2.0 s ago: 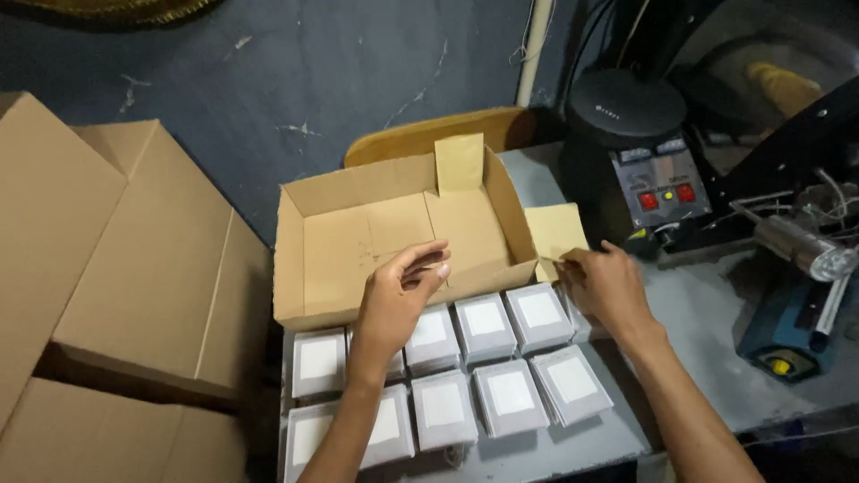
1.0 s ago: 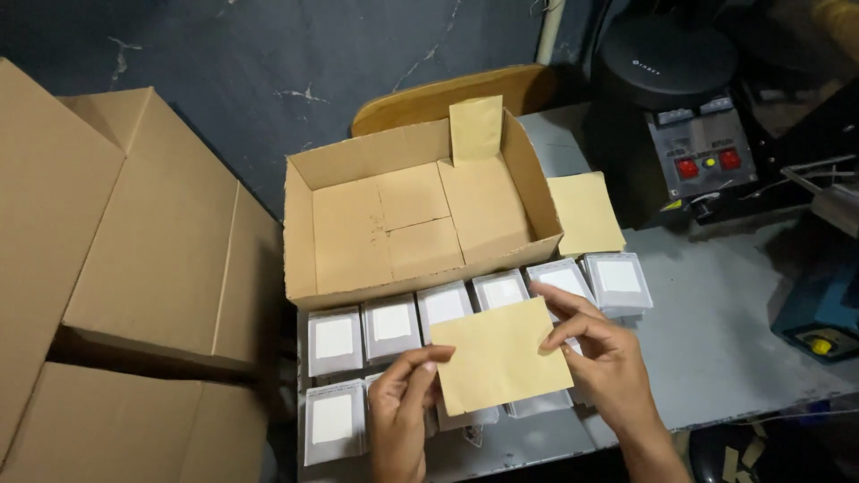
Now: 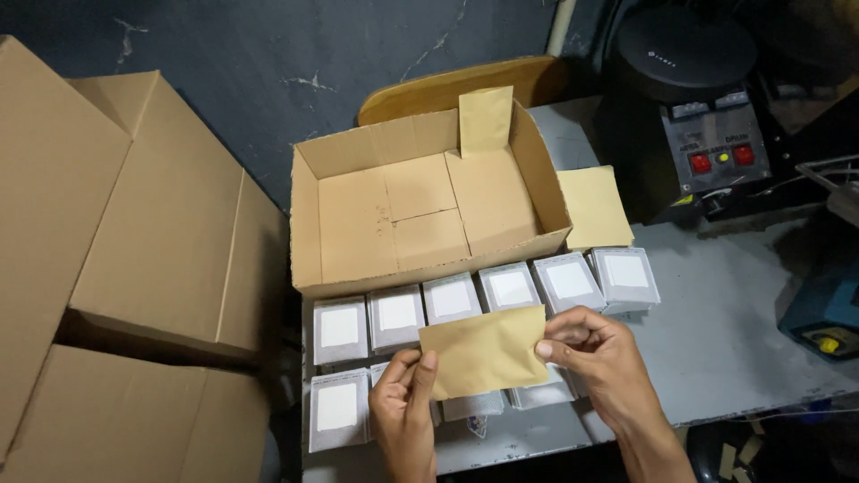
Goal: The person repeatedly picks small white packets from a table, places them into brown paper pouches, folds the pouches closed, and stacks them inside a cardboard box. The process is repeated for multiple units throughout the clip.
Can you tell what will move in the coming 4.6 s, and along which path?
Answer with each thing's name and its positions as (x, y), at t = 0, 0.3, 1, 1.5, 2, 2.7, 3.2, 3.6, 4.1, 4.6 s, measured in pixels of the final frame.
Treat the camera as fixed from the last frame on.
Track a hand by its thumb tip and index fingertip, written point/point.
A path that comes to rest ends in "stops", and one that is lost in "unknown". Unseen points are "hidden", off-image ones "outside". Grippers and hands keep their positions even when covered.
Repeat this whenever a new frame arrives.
brown paper pouch: (485, 352) (492, 345) (504, 352) (503, 363) (508, 361) (470, 339) (437, 332) (435, 332) (436, 332) (443, 331)
small white packet: (595, 348) (595, 348) (595, 348) (595, 348) (595, 348) (595, 348) (595, 348) (597, 355) (610, 356) (573, 352)
left hand: (429, 356)/(435, 368) (440, 354)/(445, 366) (464, 363)/(453, 351) (445, 364)/(445, 365) (446, 357)/(452, 351) (487, 375)/(417, 306) (454, 344)/(397, 304) (450, 344)/(395, 305) (450, 343)/(397, 305) (456, 338)/(403, 304)
right hand: (536, 348)/(545, 337) (553, 339)/(542, 336) (545, 353)/(549, 345) (557, 361)/(527, 346) (560, 359)/(531, 346) (506, 399)/(494, 385) (586, 358)/(581, 334) (595, 367)/(630, 349) (605, 372)/(631, 346) (573, 370)/(574, 347)

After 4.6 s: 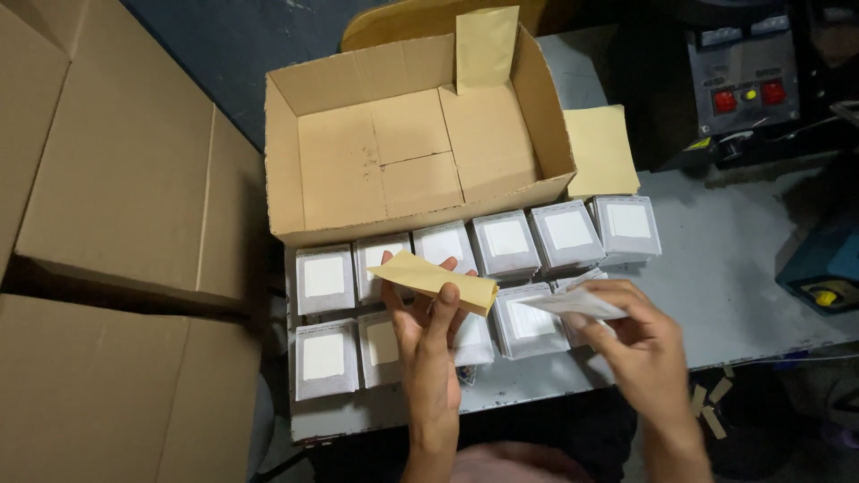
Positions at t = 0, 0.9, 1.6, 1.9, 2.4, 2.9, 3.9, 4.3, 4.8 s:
brown paper pouch: (435, 282) (448, 291) (447, 296) (454, 298) (527, 303) (509, 336) (547, 345) (513, 320) (516, 307)
small white packet: (574, 305) (530, 329) hidden hidden hidden hidden hidden hidden hidden
left hand: (449, 290)/(391, 252) (478, 308)/(397, 262) (479, 311)/(403, 266) (452, 309)/(417, 265) (471, 325)/(450, 269) (479, 316)/(475, 310) (504, 348)/(493, 303) (444, 315)/(469, 294) (474, 287)/(477, 284)
right hand: (572, 323)/(575, 300) (523, 323)/(536, 316) (500, 338)/(518, 300) (507, 338)/(541, 306) (561, 305)/(564, 294) (547, 297)/(530, 298) (549, 320)/(525, 260) (542, 315)/(545, 298) (550, 276)/(540, 277)

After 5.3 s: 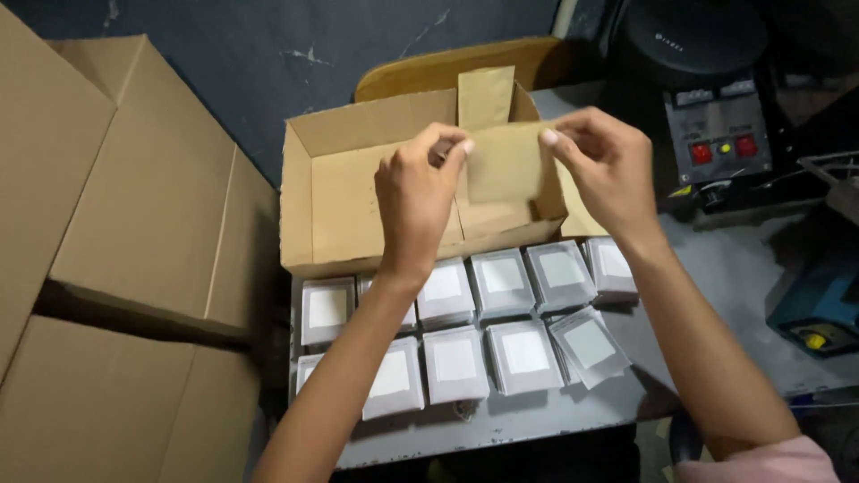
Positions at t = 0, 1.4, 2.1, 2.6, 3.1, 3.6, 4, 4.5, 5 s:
brown paper pouch: (507, 164) (485, 99) stops
brown paper pouch: (577, 208) (577, 208) (577, 208) (595, 186) (604, 178) (511, 244) (485, 251) (503, 266) (495, 262)
left hand: (469, 145)/(465, 141) (457, 90)/(459, 81) (465, 128)/(460, 115) (456, 246)/(457, 229) (479, 263)/(473, 235) (472, 263)/(465, 251) (449, 262)/(446, 271) (473, 283)/(451, 246) (465, 279)/(457, 273)
right hand: (541, 135)/(548, 126) (520, 81)/(521, 74) (582, 168)/(578, 154) (591, 232)/(584, 221) (625, 205)/(621, 195) (568, 225)/(565, 194) (516, 235)/(528, 241) (559, 234)/(548, 236) (540, 253)/(540, 226)

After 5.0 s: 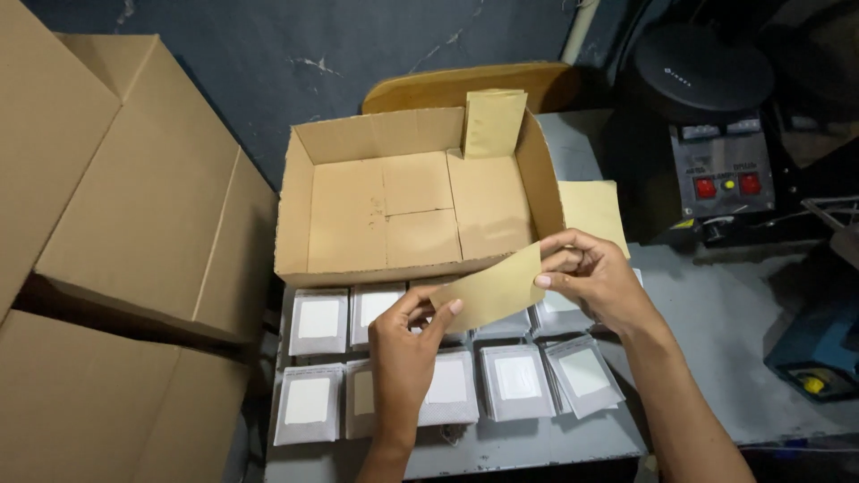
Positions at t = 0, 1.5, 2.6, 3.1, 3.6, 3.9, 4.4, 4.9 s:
brown paper pouch: (490, 290) (500, 282) (500, 299) (512, 293) (509, 279) (474, 332) (422, 338) (407, 336)
left hand: (458, 304)/(451, 297) (461, 305)/(449, 308) (445, 295)/(449, 290) (476, 317)/(454, 278) (454, 313)/(411, 263) (456, 366)/(383, 298) (440, 356)/(374, 296) (416, 350)/(364, 298)
right hand: (537, 282)/(538, 254) (549, 278)/(550, 290) (556, 288)/(527, 299) (570, 277)/(537, 281) (569, 283)/(547, 295) (520, 405)/(495, 334) (479, 433)/(479, 361) (578, 403)/(609, 374)

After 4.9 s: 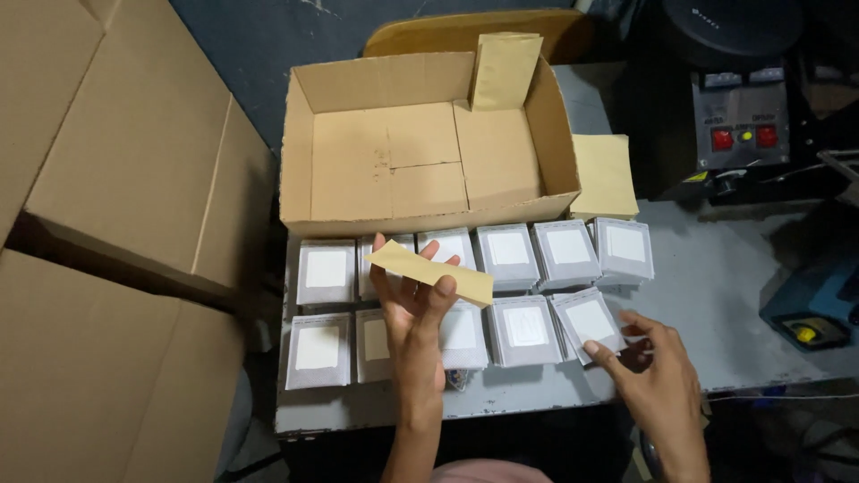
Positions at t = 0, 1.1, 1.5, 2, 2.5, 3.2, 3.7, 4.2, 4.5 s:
brown paper pouch: (432, 272) (461, 274) (469, 279) (482, 284) (496, 287) (535, 297) (506, 279) (560, 227) (562, 147)
small white packet: (591, 322) (611, 317) (553, 309) hidden hidden hidden hidden hidden hidden
left hand: (445, 283)/(383, 238) (460, 275)/(410, 241) (468, 279)/(422, 245) (486, 288)/(425, 253) (489, 290)/(438, 251) (488, 289)/(485, 289) (459, 253)/(451, 246) (516, 218)/(513, 216) (525, 123)/(518, 116)
right hand: (593, 343)/(621, 318) (612, 331)/(632, 320) (556, 317)/(564, 303) (534, 316)/(553, 313) (523, 317)/(543, 276) (539, 303)/(563, 230) (519, 315)/(501, 301) (570, 231)/(581, 229) (580, 127)/(595, 112)

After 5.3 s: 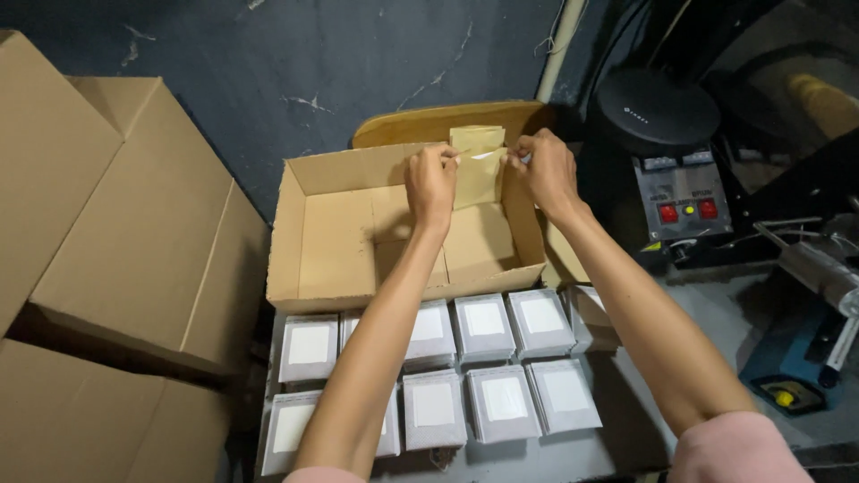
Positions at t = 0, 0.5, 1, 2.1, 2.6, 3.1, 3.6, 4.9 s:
brown paper pouch: (478, 178) (478, 165) stops
brown paper pouch: (562, 259) (562, 259) (562, 259) (562, 259) (565, 240) (532, 298) (470, 339) (458, 400)
left hand: (456, 162)/(459, 157) (452, 160)/(456, 144) (451, 161)/(456, 147) (444, 276)/(441, 252) (444, 285)/(443, 262) (501, 323)/(488, 327) (416, 345)/(419, 343) (446, 430)/(439, 434)
right hand: (511, 162)/(515, 159) (512, 158)/(510, 153) (509, 154)/(513, 144) (568, 265)/(601, 225) (583, 256)/(604, 220) (523, 329)/(536, 335) (526, 345)/(529, 339) (495, 405)/(501, 394)

